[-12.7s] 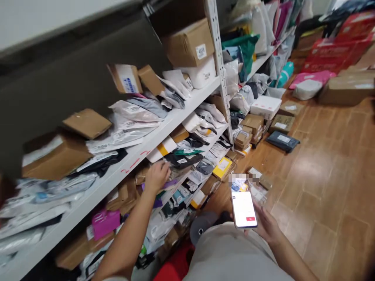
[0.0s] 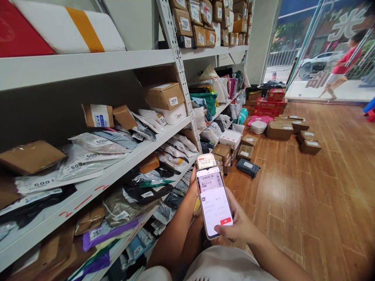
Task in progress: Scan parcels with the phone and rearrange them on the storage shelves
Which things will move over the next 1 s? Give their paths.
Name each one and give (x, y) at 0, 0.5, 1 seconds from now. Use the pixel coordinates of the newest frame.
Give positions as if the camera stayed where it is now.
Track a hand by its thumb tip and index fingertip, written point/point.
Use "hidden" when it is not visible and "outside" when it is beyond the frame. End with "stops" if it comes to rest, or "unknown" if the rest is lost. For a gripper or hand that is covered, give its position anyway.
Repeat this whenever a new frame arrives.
smartphone: (214, 201) (217, 199) (222, 196)
right hand: (214, 233)/(215, 188) (221, 232)/(218, 186) (227, 221)/(223, 183)

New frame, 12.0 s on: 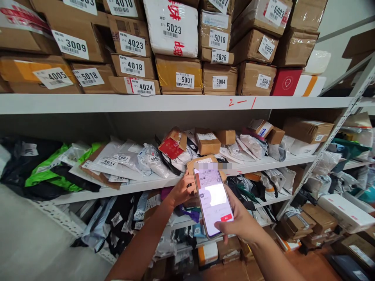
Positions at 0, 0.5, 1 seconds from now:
smartphone: (214, 201) (214, 201) (229, 199)
right hand: (213, 230)/(212, 187) (213, 229)/(212, 186) (232, 227)/(231, 183)

